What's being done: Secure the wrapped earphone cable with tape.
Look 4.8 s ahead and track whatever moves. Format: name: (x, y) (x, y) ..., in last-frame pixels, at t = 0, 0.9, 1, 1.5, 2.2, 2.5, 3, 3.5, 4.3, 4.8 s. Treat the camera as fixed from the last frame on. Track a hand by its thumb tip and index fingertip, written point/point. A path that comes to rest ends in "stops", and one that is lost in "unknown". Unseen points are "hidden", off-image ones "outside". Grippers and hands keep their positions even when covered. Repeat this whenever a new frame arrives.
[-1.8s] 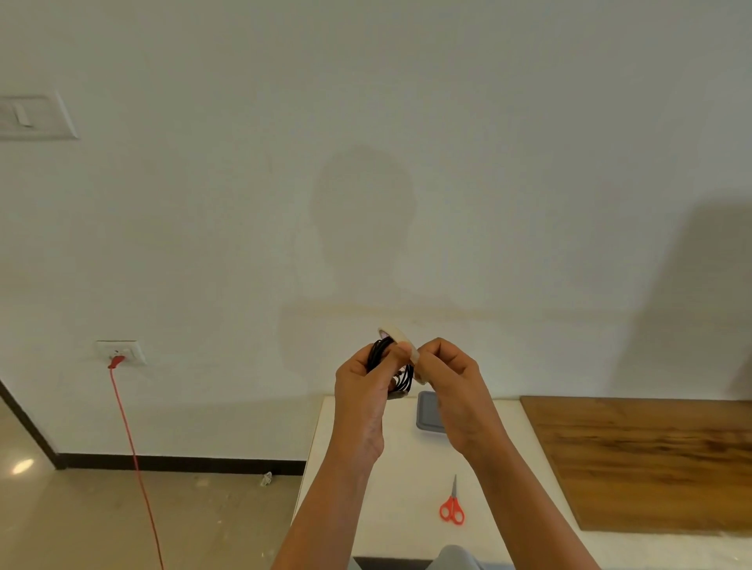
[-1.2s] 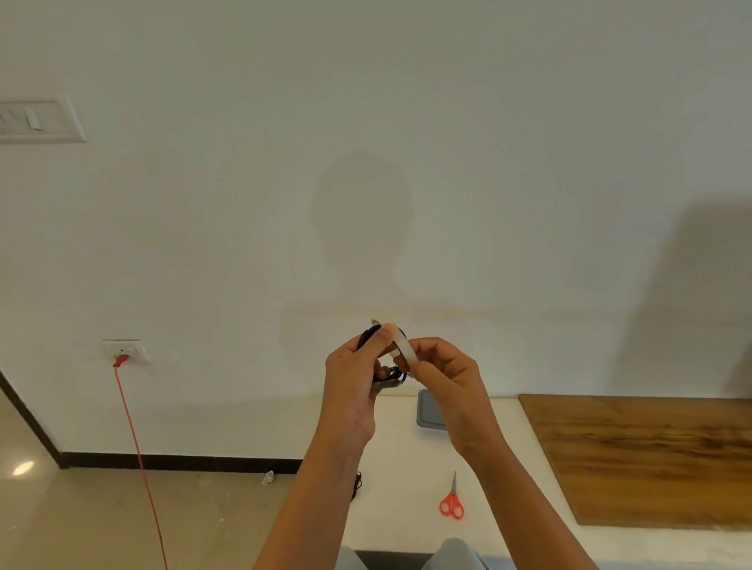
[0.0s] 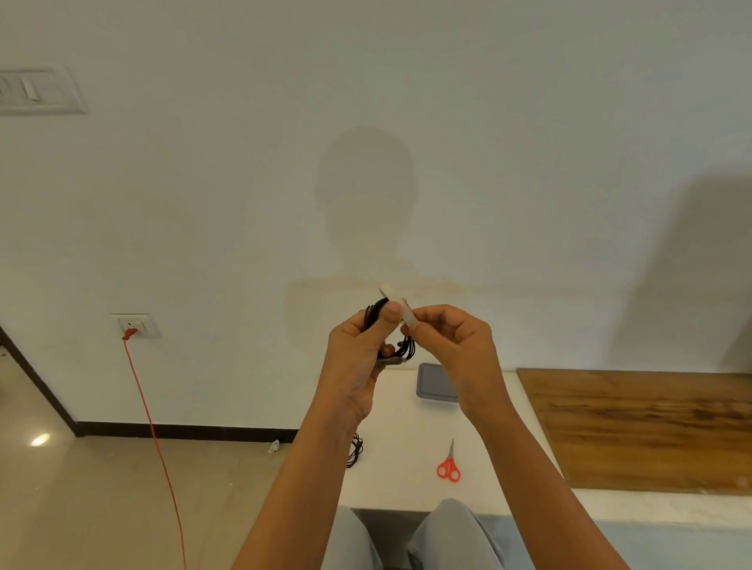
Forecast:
coiled black earphones: (389, 334) (389, 340) (388, 341) (387, 346) (379, 351) (382, 348) (385, 361) (375, 354) (373, 351) (386, 356)
roll of clear tape: (399, 309) (397, 308) (398, 310) (394, 317) (388, 323) (396, 321) (395, 324) (388, 324) (389, 325) (394, 319)
left hand: (398, 304)/(405, 307) (387, 293)/(397, 304) (387, 297)/(398, 306) (385, 303)/(394, 312) (367, 302)/(371, 313) (390, 309)/(399, 317) (381, 311)/(392, 321) (367, 301)/(376, 315) (365, 302)/(382, 317) (379, 301)/(396, 314)
right hand: (408, 320)/(404, 313) (407, 328)/(401, 323) (411, 326)/(406, 326) (405, 329)/(400, 324) (402, 339)/(392, 331) (396, 322)/(398, 328) (401, 343)/(392, 331) (405, 343)/(400, 335) (399, 346)/(397, 340) (404, 335)/(397, 325)

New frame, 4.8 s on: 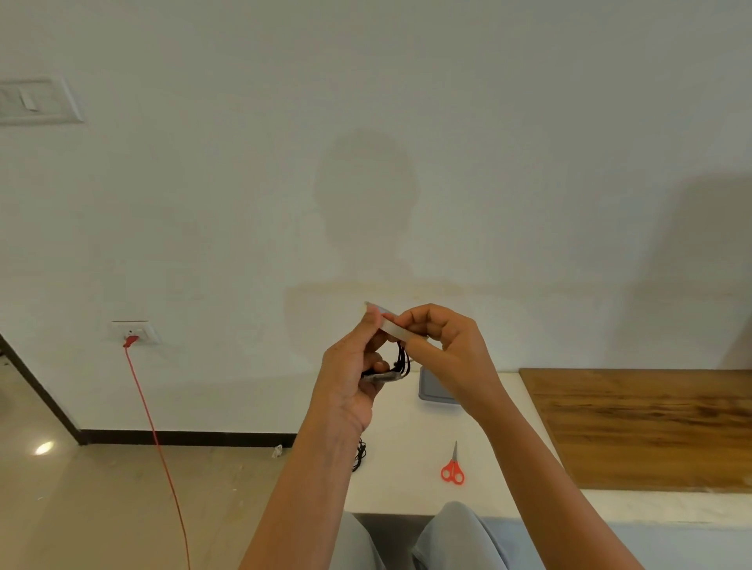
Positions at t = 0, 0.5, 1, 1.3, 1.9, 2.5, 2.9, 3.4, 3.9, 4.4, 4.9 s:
coiled black earphones: (387, 362) (383, 360) (387, 360) (380, 350) (381, 353) (387, 364) (390, 364) (387, 364) (388, 364) (388, 365) (368, 349)
roll of clear tape: (394, 324) (392, 325) (385, 322) (377, 312) (386, 319) (388, 329) (391, 327) (389, 327) (390, 329) (391, 331) (409, 340)
left hand: (379, 307)/(396, 320) (372, 301)/(385, 316) (369, 304)/(396, 317) (389, 319)/(396, 317) (382, 315)/(395, 318) (371, 314)/(386, 321) (382, 318)/(396, 322) (376, 314)/(390, 323) (378, 316)/(391, 322) (377, 316)/(390, 323) (398, 336)/(398, 348)
right hand: (404, 340)/(397, 330) (403, 339)/(401, 335) (406, 330)/(403, 323) (401, 326)/(410, 326) (391, 326)/(403, 319) (400, 345)/(395, 333) (387, 335)/(404, 338) (400, 349)/(398, 338) (398, 345)/(400, 339) (401, 348)/(402, 345) (414, 330)/(420, 323)

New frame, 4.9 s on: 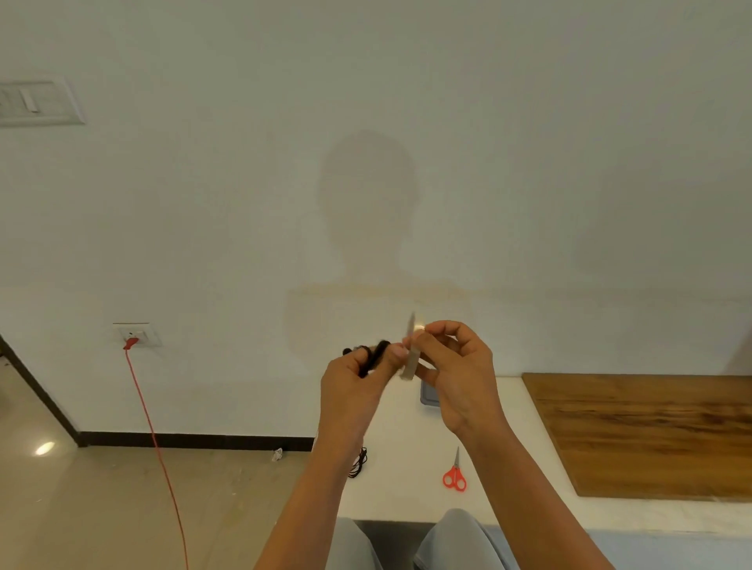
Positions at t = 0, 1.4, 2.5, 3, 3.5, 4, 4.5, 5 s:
coiled black earphones: (370, 356) (363, 347) (368, 338) (369, 334) (372, 336) (372, 338) (370, 338) (358, 337)
roll of clear tape: (412, 347) (390, 380) (391, 371) (391, 369) (393, 370) (396, 373) (396, 371) (387, 370)
left hand: (401, 343)/(401, 355) (380, 351)/(393, 341) (384, 345)/(397, 333) (389, 337)/(399, 328) (389, 339)/(399, 329) (393, 341)/(400, 332) (392, 341)/(398, 332) (379, 337)/(385, 330)
right hand: (417, 336)/(424, 329) (395, 361)/(385, 370) (402, 355)/(390, 363) (407, 361)/(390, 360) (406, 355)/(392, 361) (406, 354)/(395, 360) (407, 350)/(392, 360) (408, 354)/(396, 340)

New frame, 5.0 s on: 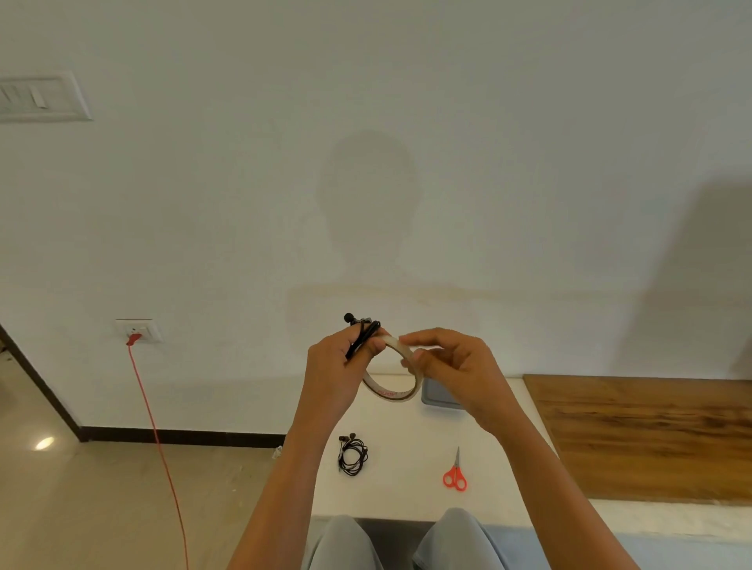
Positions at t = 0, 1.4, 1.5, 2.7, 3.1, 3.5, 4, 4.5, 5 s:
coiled black earphones: (363, 335) (358, 356) (355, 359) (377, 361) (378, 362) (374, 355) (371, 363) (377, 388) (388, 432)
roll of clear tape: (391, 368) (383, 395) (380, 395) (402, 414) (392, 421) (390, 409) (398, 411) (410, 461) (406, 512)
left hand: (383, 335)/(390, 329) (374, 350)/(383, 359) (372, 353)/(382, 364) (410, 379)/(400, 371) (402, 368)/(394, 375) (395, 356)/(396, 356) (392, 359)/(387, 360) (395, 386)/(389, 391) (404, 438)/(399, 437)
right hand: (413, 353)/(400, 339) (409, 352)/(410, 365) (413, 361)/(411, 370) (404, 362)/(408, 365) (407, 360)/(403, 363) (384, 422)/(400, 347) (385, 411)/(395, 362) (402, 432)/(403, 440) (396, 487)/(402, 502)

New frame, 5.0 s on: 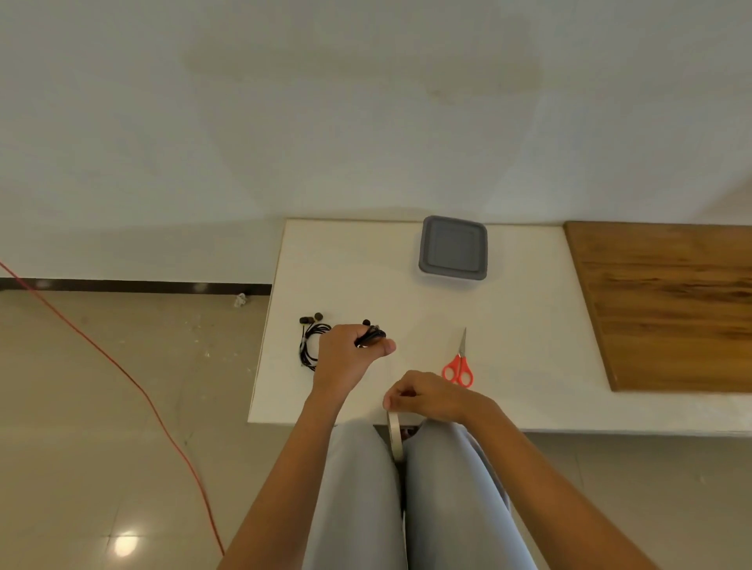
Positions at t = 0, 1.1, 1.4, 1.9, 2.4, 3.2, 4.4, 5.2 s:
coiled black earphones: (370, 335) (364, 332) (365, 331) (369, 330) (366, 332) (354, 320) (343, 285) (354, 285)
roll of clear tape: (395, 433) (393, 427) (393, 427) (393, 427) (393, 427) (393, 427) (393, 432) (392, 400)
red-handled scissors: (459, 363) (436, 368) (429, 373) (430, 369) (418, 393) (415, 380) (431, 384) (431, 384)
left hand: (395, 342)/(388, 343) (387, 340)/(380, 343) (387, 339)/(379, 345) (391, 341)/(370, 351) (389, 341)/(371, 351) (376, 317)/(366, 328) (353, 257)/(366, 261) (361, 255)/(374, 256)
right hand: (381, 402)/(389, 411) (443, 368)/(451, 376) (444, 377)/(446, 375) (430, 385)/(431, 375) (426, 408)/(403, 387) (428, 386)/(413, 378) (385, 426)/(395, 418) (390, 249)/(376, 242)

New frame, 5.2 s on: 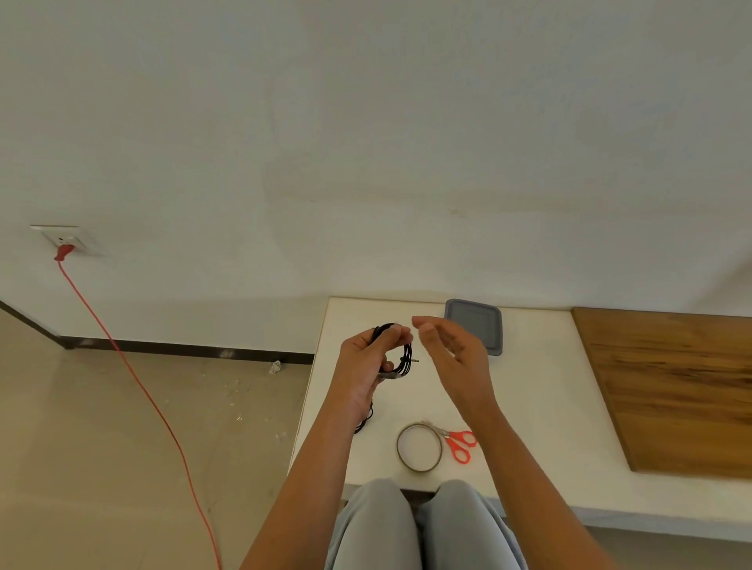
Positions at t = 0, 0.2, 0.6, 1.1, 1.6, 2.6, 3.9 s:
coiled black earphones: (394, 351) (394, 353) (395, 359) (403, 353) (407, 355) (404, 352) (405, 368)
left hand: (399, 329)/(409, 330) (403, 331)/(410, 329) (377, 337)/(400, 351) (408, 359)/(423, 378) (405, 338)/(408, 368) (398, 342)/(427, 355) (404, 363)/(414, 360)
right hand: (422, 325)/(411, 320) (411, 335)/(414, 329) (424, 349)/(420, 352) (404, 344)/(405, 355) (409, 344)/(409, 358) (405, 348)/(399, 371) (409, 359)/(393, 366)

